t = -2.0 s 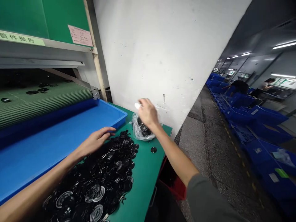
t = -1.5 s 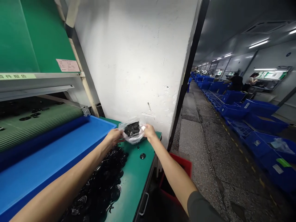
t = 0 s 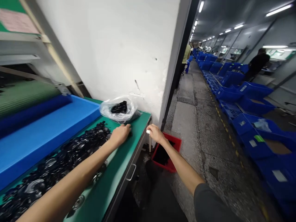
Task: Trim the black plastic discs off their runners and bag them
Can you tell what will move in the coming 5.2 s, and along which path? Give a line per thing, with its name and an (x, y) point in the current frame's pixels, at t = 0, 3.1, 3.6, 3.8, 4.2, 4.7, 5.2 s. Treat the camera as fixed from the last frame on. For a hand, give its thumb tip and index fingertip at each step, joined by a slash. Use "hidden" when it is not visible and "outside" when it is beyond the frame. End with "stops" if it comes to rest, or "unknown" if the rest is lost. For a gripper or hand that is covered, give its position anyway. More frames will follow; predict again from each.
black plastic disc with runner stub: hidden (122, 168) (111, 158) (111, 154) (108, 186) (96, 189) (83, 193)
right hand: (151, 131)/(146, 131) (123, 169)/(122, 168) (118, 158)/(111, 160) (115, 156)/(110, 155) (110, 187)/(102, 186) (97, 191)/(86, 199) (110, 165)/(100, 163)

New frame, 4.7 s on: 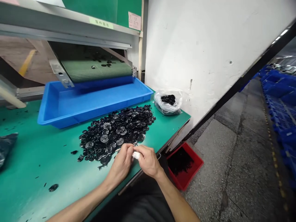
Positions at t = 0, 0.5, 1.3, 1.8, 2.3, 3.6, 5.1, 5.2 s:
black plastic disc with runner stub: (135, 151) (128, 146) hidden hidden (128, 142) hidden hidden hidden
left hand: (134, 147)/(135, 150) (127, 141)/(131, 144) (128, 139)/(131, 146) (129, 138)/(130, 150) (127, 139)/(130, 147) (127, 138)/(131, 141) (111, 157)/(114, 169) (113, 159)/(118, 165)
right hand: (137, 153)/(129, 152) (147, 140)/(141, 134) (131, 141)/(124, 139) (131, 142)/(125, 142) (136, 141)/(131, 137) (146, 124)/(141, 122) (116, 159)/(107, 158) (116, 158)/(108, 154)

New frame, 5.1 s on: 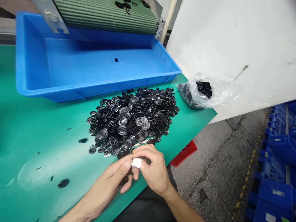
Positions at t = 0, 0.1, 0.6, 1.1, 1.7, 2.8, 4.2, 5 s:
black plastic disc: hidden hidden hidden hidden (137, 161) (131, 160) hidden hidden
black plastic disc: (151, 142) (151, 142) (151, 142) (151, 142) (151, 142) (152, 143) (140, 162) (140, 163)
left hand: (136, 160)/(139, 173) (139, 163)/(142, 167) (142, 164)/(141, 172) (143, 166)/(141, 156) (143, 162)/(142, 163) (135, 159)/(137, 155) (142, 157)/(140, 168) (140, 156)/(141, 165)
right hand: (138, 158)/(129, 157) (139, 158)/(129, 153) (141, 157)/(128, 157) (138, 158)/(137, 146) (146, 158)/(136, 155) (158, 146)/(149, 139) (147, 161)/(140, 160) (142, 165)/(138, 162)

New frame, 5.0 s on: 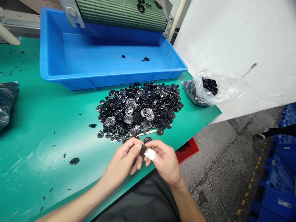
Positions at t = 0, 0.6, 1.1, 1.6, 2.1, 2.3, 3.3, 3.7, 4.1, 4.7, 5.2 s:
black plastic disc: (148, 141) (150, 143) (146, 145) (142, 147) (135, 158) hidden hidden hidden hidden hidden hidden
black plastic disc: (160, 131) (160, 131) (160, 131) (160, 131) (162, 129) (159, 134) (142, 143) (127, 158) hidden hidden hidden
black plastic disc: hidden hidden hidden hidden hidden hidden (145, 126) (143, 127) (143, 141) (137, 143) (131, 144)
left hand: (144, 142)/(144, 151) (133, 138)/(130, 149) (150, 153)/(148, 158) (147, 151)/(146, 156) (142, 142)/(141, 149) (146, 139)/(143, 149) (142, 141)/(144, 137) (135, 138)/(136, 150) (145, 145)/(145, 152) (144, 151)/(143, 161) (137, 139)/(140, 141)
right hand: (145, 151)/(141, 148) (149, 142)/(145, 141) (149, 146)/(143, 145) (149, 144)/(142, 138) (167, 135)/(160, 135) (166, 140)/(157, 140) (153, 133)/(147, 125) (151, 129)/(145, 126) (148, 140)/(143, 136) (143, 143)/(139, 143) (148, 138)/(135, 134)

